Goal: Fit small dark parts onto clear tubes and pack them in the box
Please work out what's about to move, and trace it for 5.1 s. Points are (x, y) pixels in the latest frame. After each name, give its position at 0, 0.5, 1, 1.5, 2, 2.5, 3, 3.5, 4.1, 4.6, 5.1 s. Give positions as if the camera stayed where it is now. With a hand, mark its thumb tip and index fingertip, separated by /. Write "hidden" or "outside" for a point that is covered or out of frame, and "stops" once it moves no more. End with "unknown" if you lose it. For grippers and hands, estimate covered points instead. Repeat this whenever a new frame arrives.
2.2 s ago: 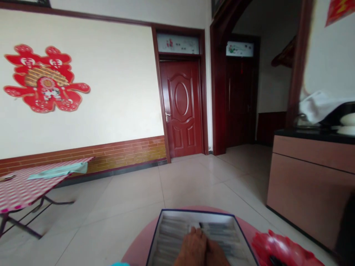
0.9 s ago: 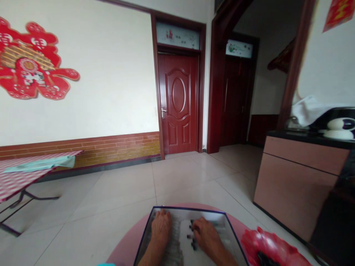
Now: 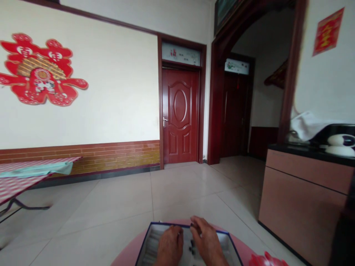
clear plastic pen tube: hidden hidden hidden hidden hidden hidden hidden hidden hidden (191, 243) (186, 235)
left hand: (178, 233)/(183, 232) (191, 238)/(196, 234) (194, 237)/(196, 236) (191, 238)/(194, 239) (192, 239)/(194, 241) (192, 239)/(193, 242) (192, 241)/(193, 243) (191, 240)/(193, 243) (195, 238)/(195, 233) (192, 238)/(194, 240) (193, 240)/(198, 232)
right hand: (194, 227)/(190, 222) (202, 224)/(198, 230) (200, 229)/(200, 241) (200, 231)/(199, 243) (199, 234)/(198, 244) (198, 236)/(197, 242) (200, 236)/(199, 245) (199, 236)/(197, 236) (202, 237)/(200, 236) (210, 242)/(206, 241) unknown

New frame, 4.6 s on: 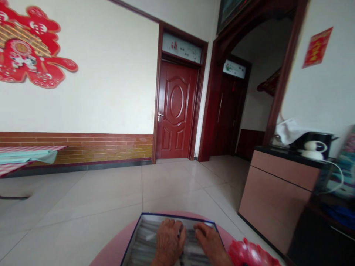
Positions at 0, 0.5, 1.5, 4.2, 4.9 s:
clear plastic pen tube: (180, 231) (176, 224) (185, 223) (187, 224) (188, 224)
left hand: (181, 227)/(183, 229) (182, 229)/(187, 222) (181, 229)/(185, 218) outside outside

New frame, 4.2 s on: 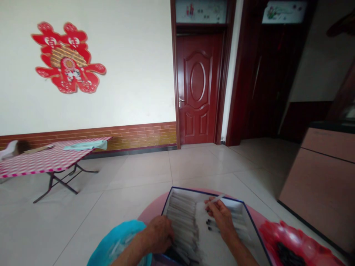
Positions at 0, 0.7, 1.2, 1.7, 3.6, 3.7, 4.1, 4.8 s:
clear plastic pen tube: (214, 200) (215, 200) (214, 200) (215, 200) (217, 193) (224, 196) (216, 206) (209, 203)
left hand: (174, 239)/(173, 246) (173, 246)/(176, 249) (175, 245)/(178, 247) (182, 219)/(185, 217) (219, 206)/(224, 214) (219, 214)/(220, 218) (189, 215)/(192, 215) (160, 214)/(162, 218)
right hand: (209, 201)/(209, 199) (209, 201)/(209, 199) (209, 201)/(209, 199) (210, 200)/(210, 198) (214, 195)/(210, 202) (217, 194)/(215, 198) (214, 208)/(211, 206) (208, 209)/(206, 207)

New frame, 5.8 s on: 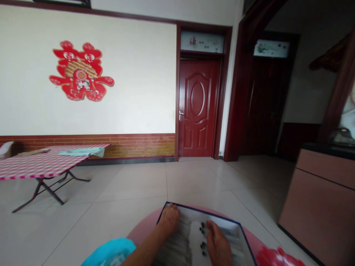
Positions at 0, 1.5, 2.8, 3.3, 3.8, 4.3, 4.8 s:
left hand: (176, 219)/(177, 219) (219, 241)/(219, 226) (209, 230)/(209, 231) (209, 231)/(209, 233) stops

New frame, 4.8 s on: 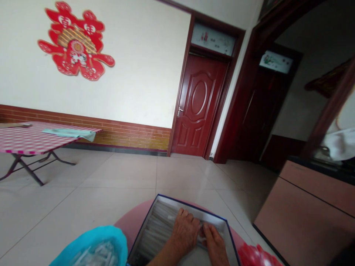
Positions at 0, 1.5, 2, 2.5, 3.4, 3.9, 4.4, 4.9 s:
clear plastic pen tube: hidden hidden (179, 221) (176, 220) (174, 218) (170, 220) (173, 219) hidden
thin dark pen refill: hidden hidden (203, 224) (206, 223) (201, 221) (195, 222) (199, 217) (191, 199)
left hand: (199, 226)/(197, 227) (199, 227)/(198, 226) (199, 226)/(199, 226) (198, 225)/(198, 225) (196, 224)/(195, 223) (190, 222)/(190, 223) (193, 218)/(195, 220) (189, 203)/(193, 203)

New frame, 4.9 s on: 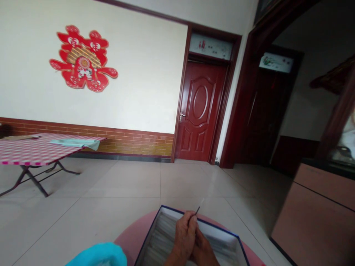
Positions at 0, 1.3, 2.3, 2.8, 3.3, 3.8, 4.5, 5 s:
clear plastic pen tube: hidden hidden hidden hidden (195, 225) (204, 227) (200, 225) (208, 215)
thin dark pen refill: (197, 211) (181, 216) hidden hidden hidden hidden hidden hidden
left hand: (194, 216)/(199, 216) (182, 211)/(183, 212) outside (177, 239)/(181, 240) (189, 218)/(192, 210) (201, 233)/(203, 228) (199, 228)/(200, 224) (202, 223)/(201, 236)
right hand: (187, 237)/(187, 220) (195, 255)/(189, 247) (195, 253)/(191, 243) (194, 251)/(191, 241) (200, 238)/(197, 232) unknown

